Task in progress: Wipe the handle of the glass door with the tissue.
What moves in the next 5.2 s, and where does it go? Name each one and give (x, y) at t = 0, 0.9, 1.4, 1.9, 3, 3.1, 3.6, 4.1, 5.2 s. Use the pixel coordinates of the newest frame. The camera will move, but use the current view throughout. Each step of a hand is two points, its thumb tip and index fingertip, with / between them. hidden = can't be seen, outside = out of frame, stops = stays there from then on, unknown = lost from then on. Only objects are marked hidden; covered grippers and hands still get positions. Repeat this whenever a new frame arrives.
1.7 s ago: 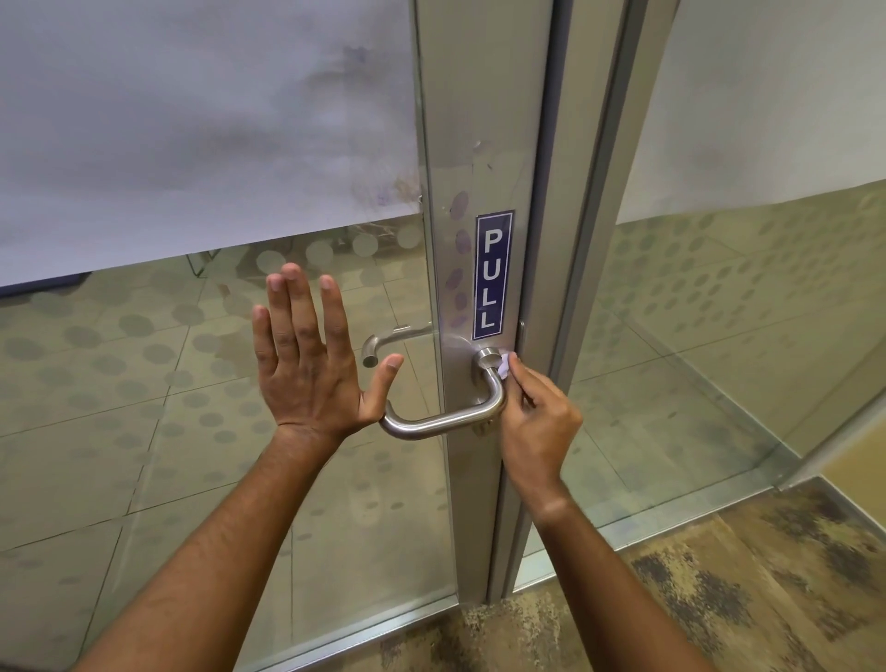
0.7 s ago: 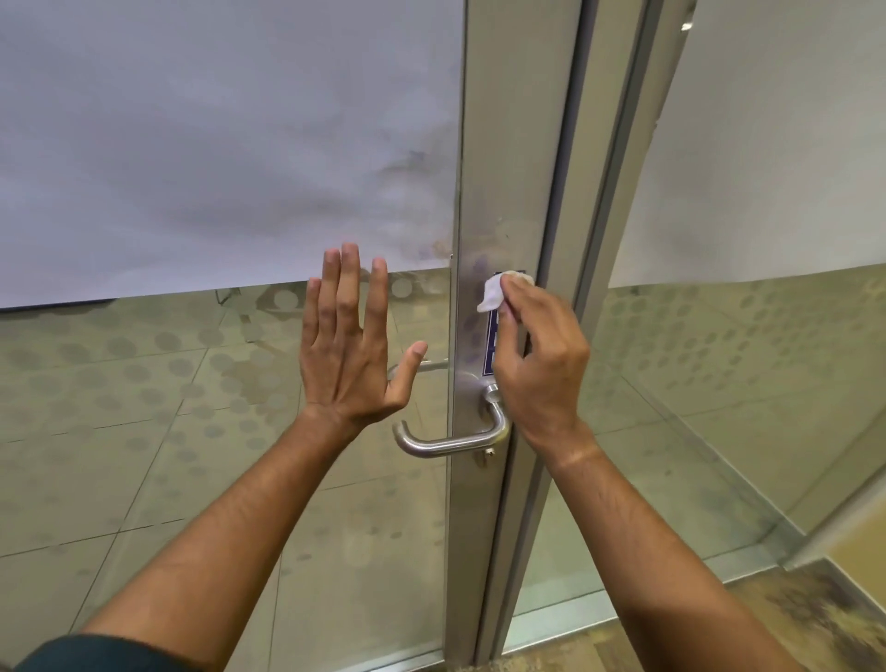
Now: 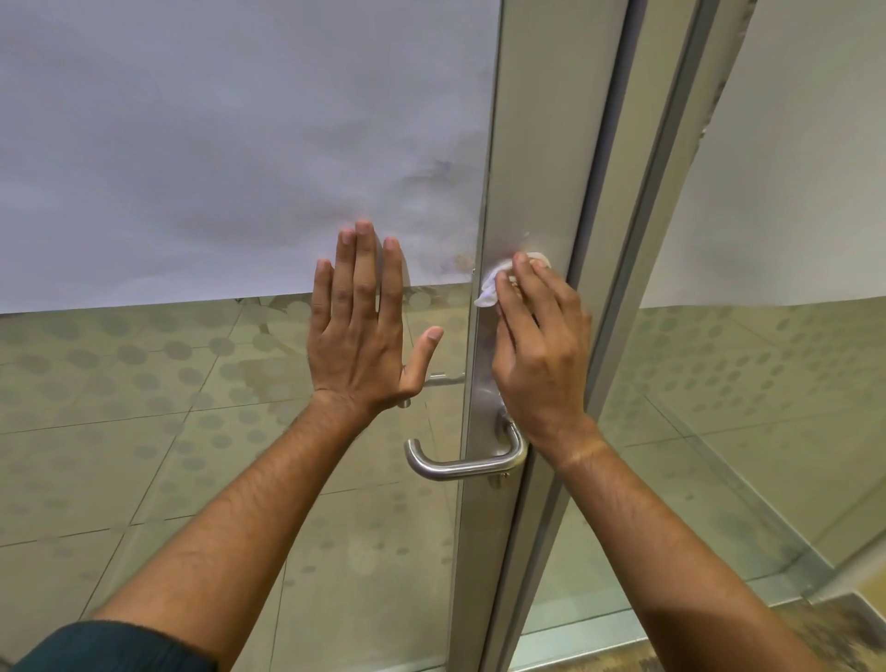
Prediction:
crumpled white tissue: (507, 277) (500, 313) (495, 310) (495, 333) (504, 281) (501, 280) (503, 308) (502, 366) (494, 357)
right hand: (514, 305)/(512, 270) (474, 365)/(502, 299) (465, 364)/(497, 297) (468, 377)/(500, 308) (472, 341)/(503, 271) (475, 345)/(499, 277) (519, 371)/(503, 298) (487, 414)/(494, 348) (475, 420)/(484, 349)

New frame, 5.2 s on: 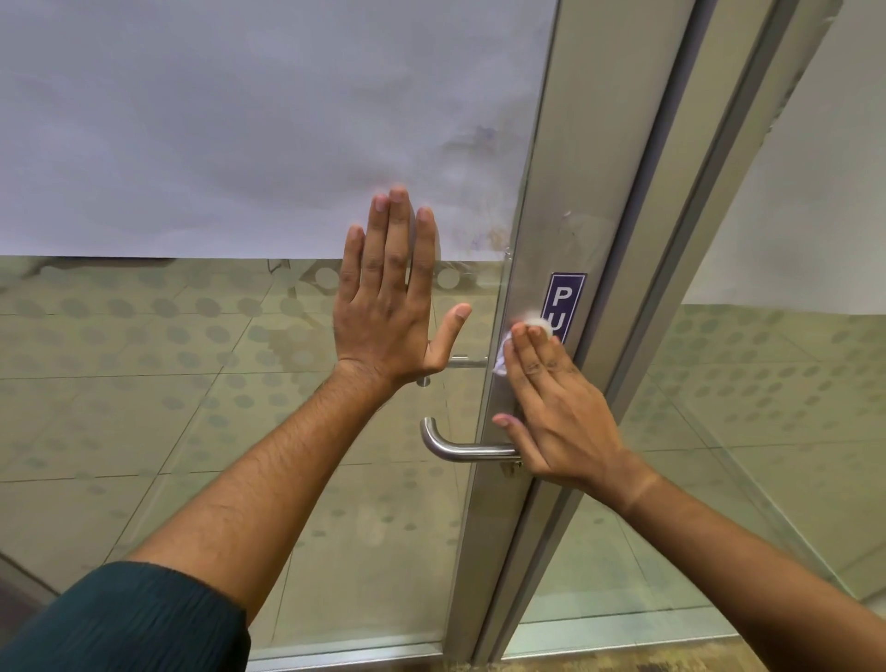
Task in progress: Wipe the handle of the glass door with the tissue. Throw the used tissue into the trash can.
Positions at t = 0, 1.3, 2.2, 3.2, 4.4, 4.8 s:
crumpled white tissue: (521, 342) (523, 333) (554, 260) (522, 362) (475, 382) (305, 469)
left hand: (462, 288)/(412, 201) (462, 289)/(412, 200) (463, 290)/(412, 201) (463, 289)/(412, 200) (415, 376)/(372, 277) (267, 496)/(201, 404)
right hand: (495, 405)/(510, 333) (508, 383)/(514, 325) (497, 304)/(566, 247) (538, 396)/(509, 357) (504, 389)/(484, 371) (341, 461)/(317, 449)

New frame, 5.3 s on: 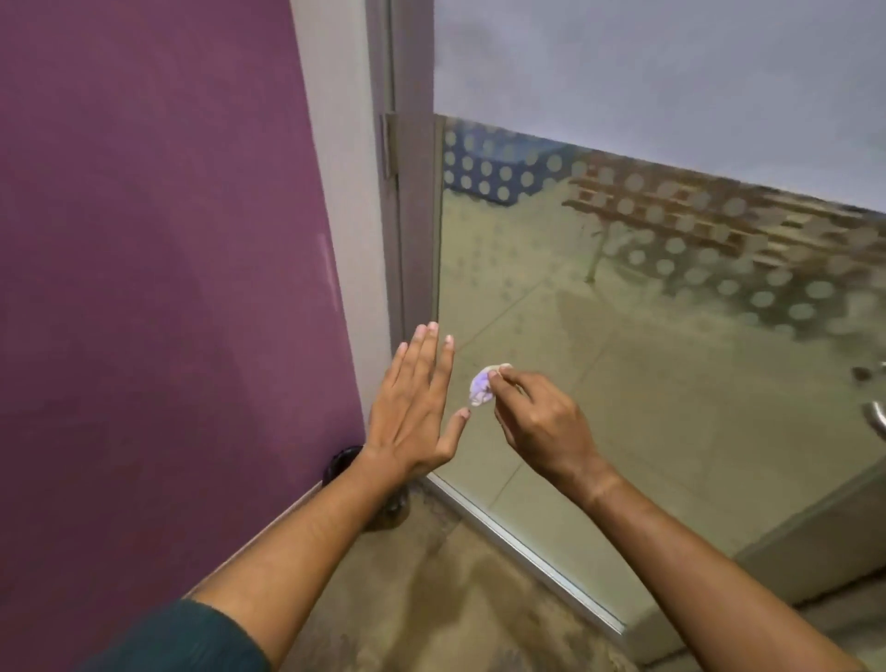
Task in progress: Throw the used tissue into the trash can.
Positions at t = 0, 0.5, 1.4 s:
crumpled white tissue: (485, 384) (337, 412) (341, 403)
left hand: (458, 410)/(437, 337) (322, 437)/(296, 377) (320, 412)/(299, 388)
right hand: (500, 393)/(490, 375) (353, 424)/(347, 403) (348, 403)/(347, 397)

